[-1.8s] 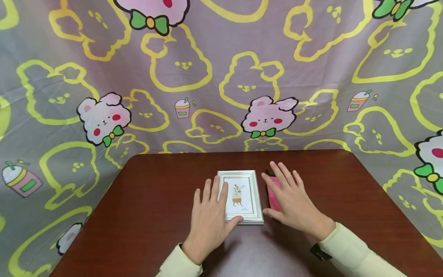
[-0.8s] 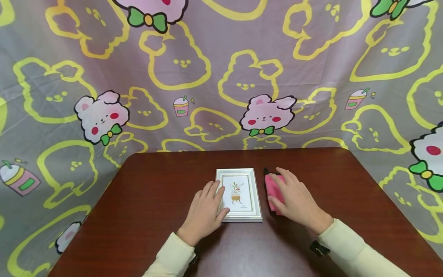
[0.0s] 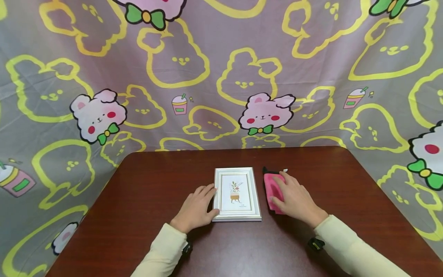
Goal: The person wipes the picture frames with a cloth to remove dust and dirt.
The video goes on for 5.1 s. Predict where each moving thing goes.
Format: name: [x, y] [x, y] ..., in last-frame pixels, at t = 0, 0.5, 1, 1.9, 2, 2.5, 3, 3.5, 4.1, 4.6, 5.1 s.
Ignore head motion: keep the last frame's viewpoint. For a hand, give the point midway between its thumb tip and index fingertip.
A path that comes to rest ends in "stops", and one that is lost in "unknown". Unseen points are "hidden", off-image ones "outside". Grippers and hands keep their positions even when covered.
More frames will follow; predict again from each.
pink cleaning cloth with black trim: [276, 192] [275, 191] [277, 190] [277, 181] [276, 178] [256, 172] [253, 180] [252, 180] [252, 182] [253, 189] [253, 192]
right hand: [273, 188] [272, 190] [271, 196] [278, 185] [278, 181] [259, 175] [249, 185] [249, 184] [248, 186] [250, 195] [250, 198]

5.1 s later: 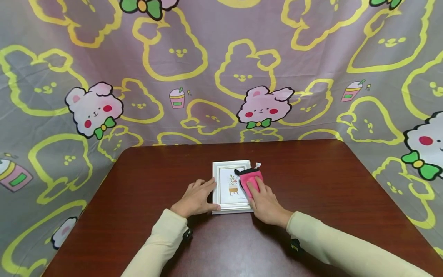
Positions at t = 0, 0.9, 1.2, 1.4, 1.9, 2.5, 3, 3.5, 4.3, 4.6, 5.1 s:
pink cleaning cloth with black trim: [252, 185] [250, 168] [250, 166] [250, 167] [251, 178] [253, 185] [251, 176] [249, 163] [251, 179] [253, 186] [253, 187]
right hand: [249, 191] [246, 171] [246, 168] [246, 170] [248, 183] [250, 192] [247, 182] [246, 167] [247, 185] [248, 194] [248, 195]

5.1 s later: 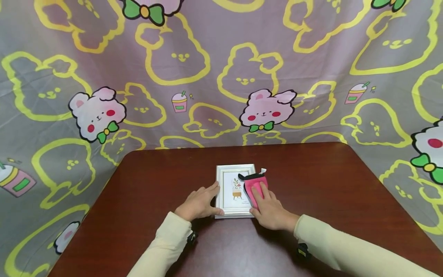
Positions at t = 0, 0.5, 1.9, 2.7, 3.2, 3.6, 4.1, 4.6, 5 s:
pink cleaning cloth with black trim: [256, 191] [254, 175] [257, 191] [255, 178] [253, 166] [254, 170] [257, 185] [258, 191] [256, 181]
right hand: [251, 199] [249, 180] [252, 198] [250, 182] [248, 170] [249, 174] [253, 193] [254, 196] [252, 186]

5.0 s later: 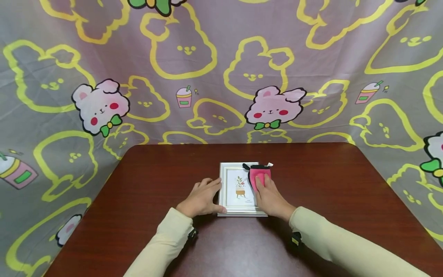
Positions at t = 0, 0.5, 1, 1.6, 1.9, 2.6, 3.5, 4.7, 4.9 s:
pink cleaning cloth with black trim: [260, 180] [258, 166] [258, 166] [261, 186] [261, 192] [259, 175] [257, 166] [262, 194] [261, 187]
right hand: [256, 185] [254, 169] [254, 169] [257, 194] [258, 199] [256, 180] [254, 169] [259, 201] [258, 193]

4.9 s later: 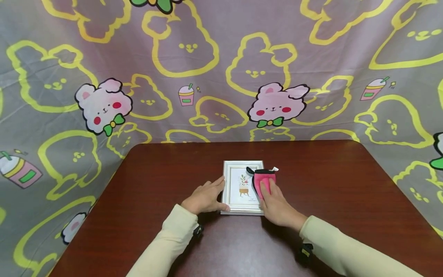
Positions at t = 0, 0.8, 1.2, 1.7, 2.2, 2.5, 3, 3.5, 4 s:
pink cleaning cloth with black trim: [264, 185] [260, 159] [261, 163] [263, 176] [265, 195] [265, 193] [263, 172] [259, 159] [261, 167]
right hand: [261, 191] [257, 162] [258, 167] [260, 183] [262, 203] [261, 200] [259, 176] [256, 161] [258, 171]

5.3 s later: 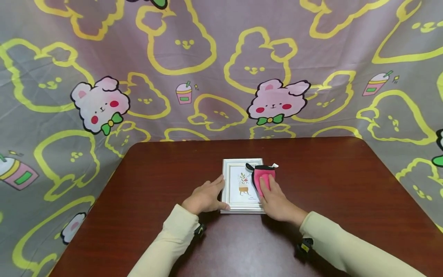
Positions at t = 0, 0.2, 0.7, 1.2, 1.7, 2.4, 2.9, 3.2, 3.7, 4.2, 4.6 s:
pink cleaning cloth with black trim: [264, 182] [263, 173] [259, 155] [261, 160] [263, 180] [266, 192] [262, 173] [261, 161] [260, 157] [264, 177] [266, 191]
right hand: [261, 188] [259, 178] [256, 159] [258, 164] [261, 187] [263, 200] [259, 177] [258, 164] [257, 160] [260, 183] [263, 199]

